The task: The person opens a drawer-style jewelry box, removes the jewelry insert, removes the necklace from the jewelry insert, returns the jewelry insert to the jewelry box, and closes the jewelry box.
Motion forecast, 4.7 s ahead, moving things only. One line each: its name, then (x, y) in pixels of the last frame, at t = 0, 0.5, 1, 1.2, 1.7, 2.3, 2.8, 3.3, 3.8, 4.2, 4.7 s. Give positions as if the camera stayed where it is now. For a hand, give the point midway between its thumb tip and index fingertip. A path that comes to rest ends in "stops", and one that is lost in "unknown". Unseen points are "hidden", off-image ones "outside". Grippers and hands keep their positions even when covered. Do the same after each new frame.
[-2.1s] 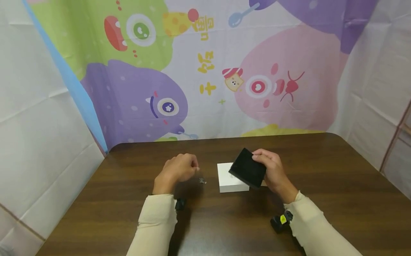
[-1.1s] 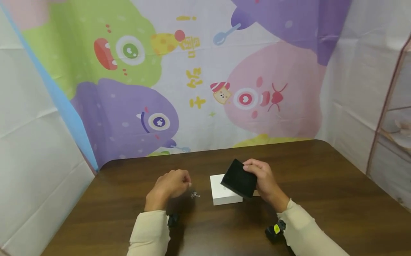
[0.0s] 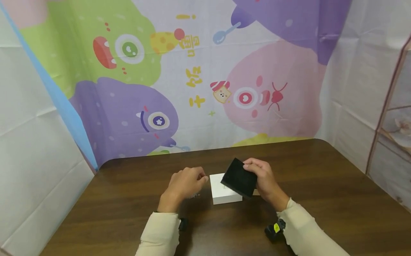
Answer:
black foam jewelry insert: (240, 178) (239, 178) (238, 178) (239, 178) (239, 178) (239, 177) (238, 177) (238, 175) (242, 170) (244, 167) (245, 167)
left hand: (205, 176) (206, 178) (208, 180) (209, 181) (211, 185) (213, 188) stops
right hand: (239, 165) (238, 165) (238, 165) (238, 165) (238, 165) (239, 165) (238, 164) (239, 164) (243, 160) (247, 158) (250, 160)

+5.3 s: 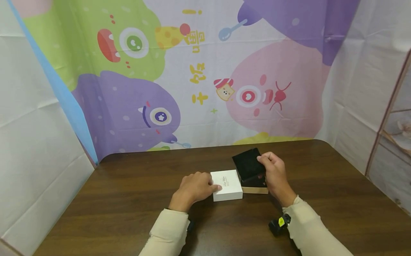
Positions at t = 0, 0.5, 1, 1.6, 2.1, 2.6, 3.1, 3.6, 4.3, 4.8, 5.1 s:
black foam jewelry insert: (249, 165) (251, 164) (254, 166) (256, 167) (257, 169) (257, 169) (257, 169) (256, 170) (255, 170) stops
right hand: (255, 158) (257, 157) (259, 159) (261, 161) (263, 162) (263, 163) (263, 163) (262, 164) (261, 164) stops

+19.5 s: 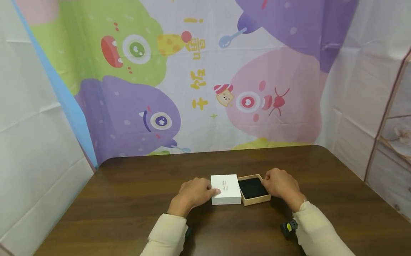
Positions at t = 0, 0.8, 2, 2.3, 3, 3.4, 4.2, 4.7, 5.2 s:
right hand: (261, 181) (260, 182) (261, 182) (261, 182) (258, 182) (258, 182) (256, 182) (254, 182) (252, 182)

